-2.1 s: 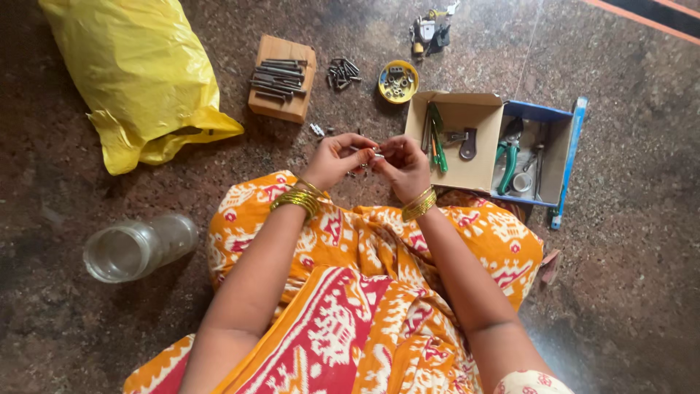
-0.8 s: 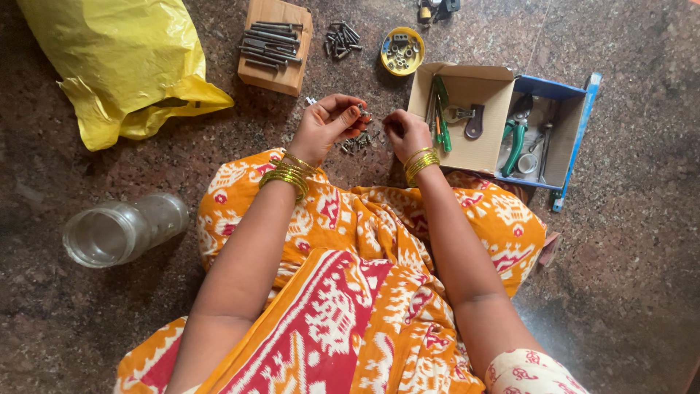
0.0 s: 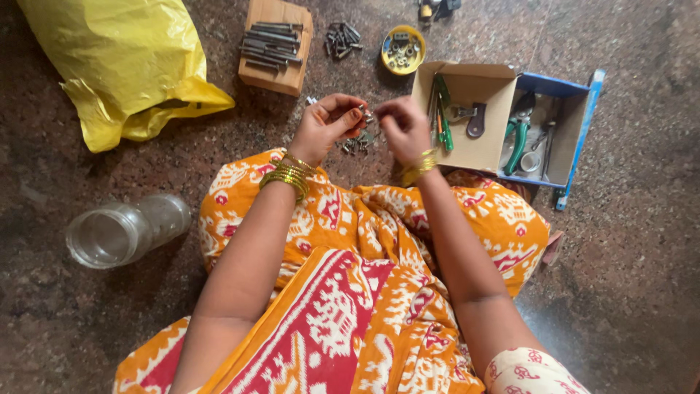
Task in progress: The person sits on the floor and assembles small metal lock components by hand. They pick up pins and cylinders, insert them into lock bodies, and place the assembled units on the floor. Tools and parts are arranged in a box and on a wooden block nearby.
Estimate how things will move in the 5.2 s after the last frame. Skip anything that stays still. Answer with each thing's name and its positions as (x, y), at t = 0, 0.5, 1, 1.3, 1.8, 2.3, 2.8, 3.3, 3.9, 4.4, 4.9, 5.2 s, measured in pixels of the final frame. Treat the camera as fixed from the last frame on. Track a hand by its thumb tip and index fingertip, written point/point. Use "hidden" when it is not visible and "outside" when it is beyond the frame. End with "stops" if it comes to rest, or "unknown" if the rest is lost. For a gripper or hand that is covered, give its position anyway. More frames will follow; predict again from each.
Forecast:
small silver metal lock body: (366, 114) (370, 115) (374, 117) (375, 118) (375, 118) (373, 117) (375, 119) (378, 124) (377, 122) (376, 119) (372, 123) (380, 121)
left hand: (356, 112)/(361, 105) (363, 117)/(366, 111) (369, 122)/(368, 115) (369, 123)/(367, 119) (368, 125)/(368, 116) (364, 120)/(367, 112) (368, 124)/(368, 114) (376, 135)/(383, 115) (375, 133)/(378, 113) (376, 130)/(368, 121) (373, 136)/(368, 124) (372, 132)/(374, 121)
right hand: (384, 117)/(379, 110) (380, 120)/(381, 113) (381, 119)/(386, 118) (377, 125)/(389, 121) (384, 119)/(393, 113) (394, 121)/(391, 112) (388, 121)/(383, 122) (389, 123)/(383, 131) (386, 126)/(381, 131) (403, 117)/(397, 104) (399, 118)/(396, 114) (396, 124)/(393, 115)

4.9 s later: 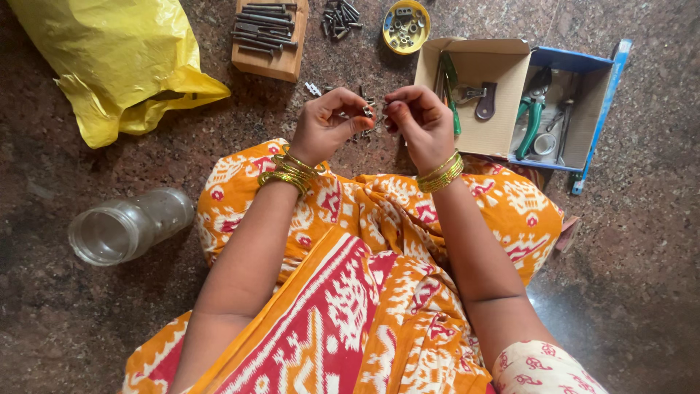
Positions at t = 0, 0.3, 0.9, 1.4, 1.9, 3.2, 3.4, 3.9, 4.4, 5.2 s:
left hand: (369, 124)/(363, 112) (368, 120)/(369, 108) (368, 116)/(365, 106) (369, 121)/(367, 106) (366, 112)/(363, 104) (358, 106)/(371, 91) (360, 106)/(374, 88) (366, 114)/(381, 94) (364, 106)/(371, 99) (362, 110)/(369, 101)
right hand: (396, 105)/(392, 100) (393, 111)/(389, 102) (385, 114)/(381, 99) (383, 113)/(383, 97) (393, 110)/(394, 93) (395, 107)/(390, 97) (395, 108)/(393, 98) (388, 110)/(388, 101) stops

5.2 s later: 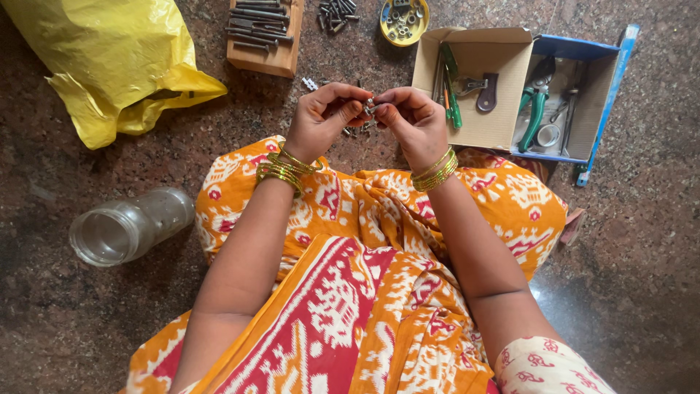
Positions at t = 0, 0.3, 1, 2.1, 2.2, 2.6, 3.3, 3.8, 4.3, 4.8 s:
small silver metal lock body: (369, 105) (370, 105) (369, 106) (354, 85) (351, 86) (350, 91) (355, 94) (364, 102) stops
left hand: (358, 105)/(365, 96) (359, 106)/(364, 98) (367, 116)/(366, 101) (348, 93)/(350, 80) (343, 90)/(347, 79) (340, 89)/(346, 82) (343, 92)/(346, 86) (354, 102)/(356, 96) stops
right hand: (384, 108)/(382, 100) (386, 106)/(384, 100) (381, 111)/(383, 106) (391, 141)/(390, 137) (388, 145)/(384, 141) (371, 143)/(370, 136) (383, 108)/(384, 97) (378, 112)/(381, 100) (388, 100)/(388, 89) (393, 109)/(393, 96)

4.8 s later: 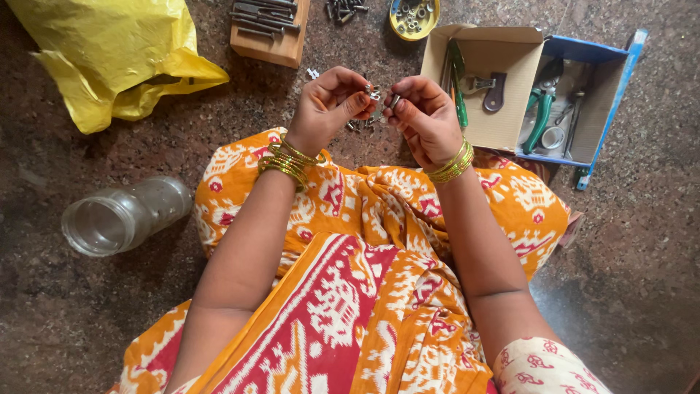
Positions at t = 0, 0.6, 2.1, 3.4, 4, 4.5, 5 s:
small silver metal lock body: (374, 95) (374, 97) (376, 100) (343, 64) (338, 68) (357, 85) (364, 87)
left hand: (364, 98)/(365, 88) (366, 105)/(365, 93) (369, 106)/(368, 96) (342, 71)/(345, 60) (337, 78)/(346, 66) (352, 87)/(342, 88) (358, 80)/(358, 98)
right hand: (402, 103)/(402, 90) (396, 105)/(397, 95) (393, 103)/(391, 96) (376, 102)/(379, 96) (367, 104)/(364, 96) (366, 91)/(370, 84) (376, 88)/(381, 84)

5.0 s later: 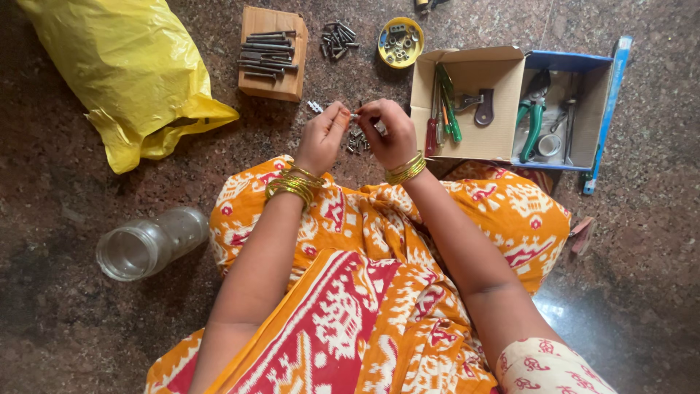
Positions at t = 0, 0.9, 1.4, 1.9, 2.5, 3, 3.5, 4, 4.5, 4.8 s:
left hand: (345, 110)/(348, 126) (344, 110)/(344, 129) (341, 110)/(347, 125) (341, 106)/(340, 128) (341, 106)/(342, 126) (312, 90)/(325, 105) (331, 102)/(341, 104) (351, 115)/(353, 106) (366, 123)/(373, 119) (370, 127)/(376, 124)
right hand: (361, 116)/(363, 112) (357, 119)/(357, 112) (359, 120)/(359, 107) (359, 115)/(354, 109) (359, 119)/(357, 103) (363, 110)/(361, 105) (339, 147)/(335, 145) (358, 125)/(354, 117) (398, 130)/(396, 119) (395, 131)/(393, 123)

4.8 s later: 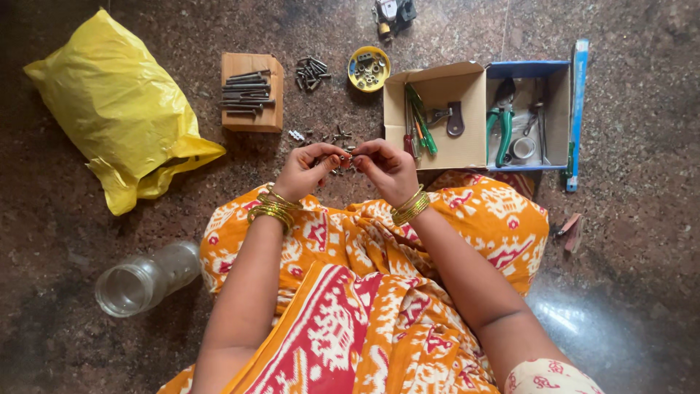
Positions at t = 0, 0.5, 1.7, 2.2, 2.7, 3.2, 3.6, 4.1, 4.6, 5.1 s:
left hand: (338, 158)/(345, 156) (338, 161)/(346, 159) (341, 158)/(341, 151) (344, 161)/(344, 152) (345, 167)/(341, 158) (344, 165)/(341, 155) (343, 161)/(341, 154) (346, 158)/(343, 152) (353, 159)/(352, 153) (361, 157)/(360, 153)
right hand: (361, 160)/(358, 153) (359, 163)/(358, 156) (356, 154)/(357, 147) (366, 162)/(365, 151) (368, 168)/(370, 160) (361, 164)/(360, 155) (359, 157)/(358, 147) (357, 152)/(362, 150) (368, 154)/(365, 149) (373, 159)/(374, 146)

